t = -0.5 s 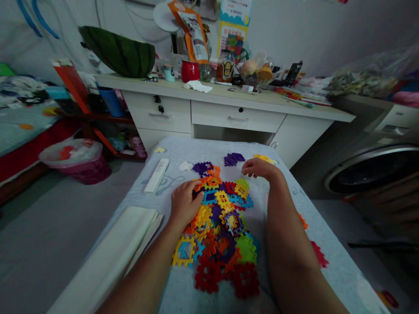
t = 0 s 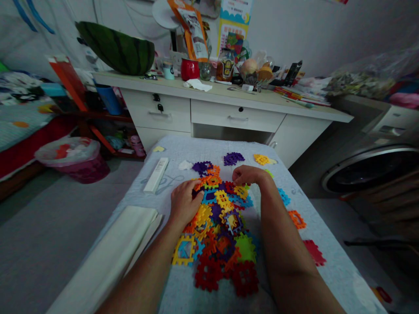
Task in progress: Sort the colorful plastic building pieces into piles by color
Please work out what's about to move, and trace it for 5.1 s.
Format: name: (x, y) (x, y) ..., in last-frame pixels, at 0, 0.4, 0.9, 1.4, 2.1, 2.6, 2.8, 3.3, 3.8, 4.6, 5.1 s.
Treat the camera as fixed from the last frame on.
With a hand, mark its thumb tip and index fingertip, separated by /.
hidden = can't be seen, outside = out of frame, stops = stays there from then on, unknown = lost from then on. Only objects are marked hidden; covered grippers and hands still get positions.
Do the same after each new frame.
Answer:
yellow plastic building piece: (241, 191) (241, 191) (245, 194) (261, 160) (256, 158) (260, 159) stops
purple plastic building piece: (205, 167) (205, 167) (205, 167) (205, 167) (205, 167) (205, 167) (205, 167) (201, 168) (211, 187) (211, 193) (211, 193)
left hand: (200, 191)/(201, 183) (200, 191)/(201, 183) (201, 191)/(201, 182) (200, 191)/(201, 183) (200, 191)/(201, 182) (201, 190)/(200, 182) (200, 189)/(200, 182) (195, 185)/(193, 177) (196, 182)/(196, 177) (200, 190)/(201, 184) (200, 190)/(201, 185)
right hand: (237, 185)/(236, 185) (236, 188)/(234, 185) (240, 196)/(240, 189) (263, 159)/(266, 162) (257, 161)/(256, 160) (231, 185)/(230, 178) (231, 176)/(231, 172) (197, 176)/(198, 163) (207, 189)/(201, 187) (223, 187)/(212, 186) (220, 189)/(212, 188)

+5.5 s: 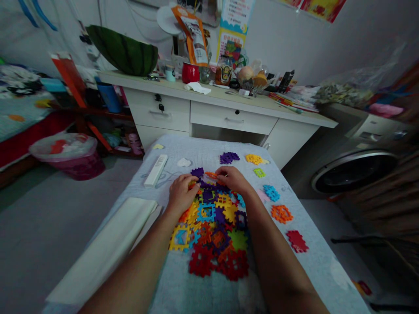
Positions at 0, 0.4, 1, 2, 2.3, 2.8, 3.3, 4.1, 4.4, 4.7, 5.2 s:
orange plastic building piece: (211, 175) (222, 177) (280, 199) (285, 220) (292, 226) stops
red plastic building piece: hidden hidden (233, 184) (233, 184) (233, 184) (233, 186) (259, 190) (287, 210) stops
right hand: (219, 178)/(215, 178) (226, 171)/(222, 167) (281, 191)/(278, 190) (275, 203)/(271, 200) (245, 197)/(241, 191) (237, 192)/(234, 191) (266, 188)/(262, 188) (297, 209)/(291, 209) (293, 207)/(290, 209) (283, 207)/(284, 208) (268, 200)/(268, 196)

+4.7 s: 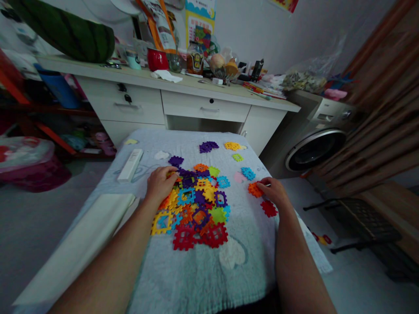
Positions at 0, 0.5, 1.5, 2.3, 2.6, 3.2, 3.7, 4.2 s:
light blue plastic building piece: (223, 181) (223, 181) (225, 182) (252, 165) (250, 170) stops
right hand: (258, 184)/(259, 185) (244, 178)/(244, 176) (226, 185)/(225, 177) (255, 170)/(254, 164) (251, 174)/(250, 167) (249, 175)/(248, 166) (248, 176)/(245, 168) (218, 189)/(214, 184)

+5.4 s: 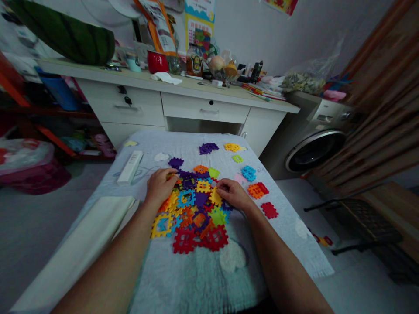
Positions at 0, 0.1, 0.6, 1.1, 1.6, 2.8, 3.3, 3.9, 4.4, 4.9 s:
yellow plastic building piece: (215, 196) (216, 193) (219, 189) (220, 189) (224, 186) (227, 175) (227, 175) (235, 147) stops
right hand: (218, 193)/(217, 191) (218, 189)/(218, 188) (222, 186)/(219, 178) (220, 187)/(218, 180) (223, 181)/(221, 177) (229, 180)/(232, 169) (232, 176)/(229, 172) (242, 150)/(242, 147) unknown

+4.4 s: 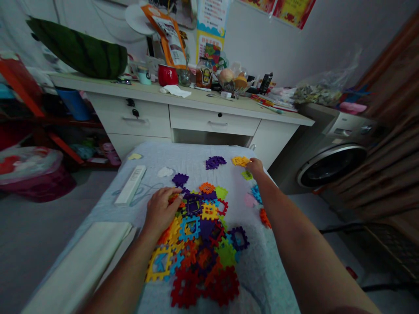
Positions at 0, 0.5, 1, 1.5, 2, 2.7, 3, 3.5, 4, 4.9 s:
red plastic building piece: (278, 214) (278, 214) (278, 214) (278, 214) (278, 214) (277, 211) (288, 210) (302, 243) (301, 244) (297, 247)
orange plastic building piece: (207, 188) (207, 188) (206, 189) (243, 194) (269, 215) (270, 219) stops

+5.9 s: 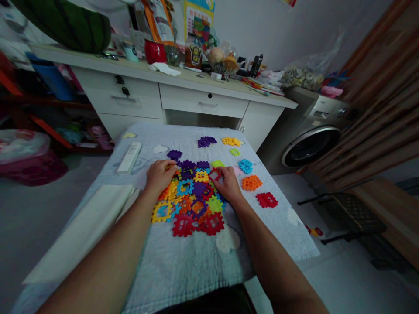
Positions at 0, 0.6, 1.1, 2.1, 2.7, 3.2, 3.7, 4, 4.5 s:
red frame piece with green piece attached: (215, 174) (216, 176) (216, 175) (217, 177) (219, 177) (237, 174) (255, 182) (228, 180) (219, 186)
right hand: (214, 180)/(215, 170) (216, 182)/(218, 170) (218, 182)/(218, 172) (216, 183)/(220, 170) (219, 183)/(220, 173) (238, 180)/(238, 171) (256, 187)/(256, 180) (231, 186)/(229, 177) (221, 191)/(221, 181)

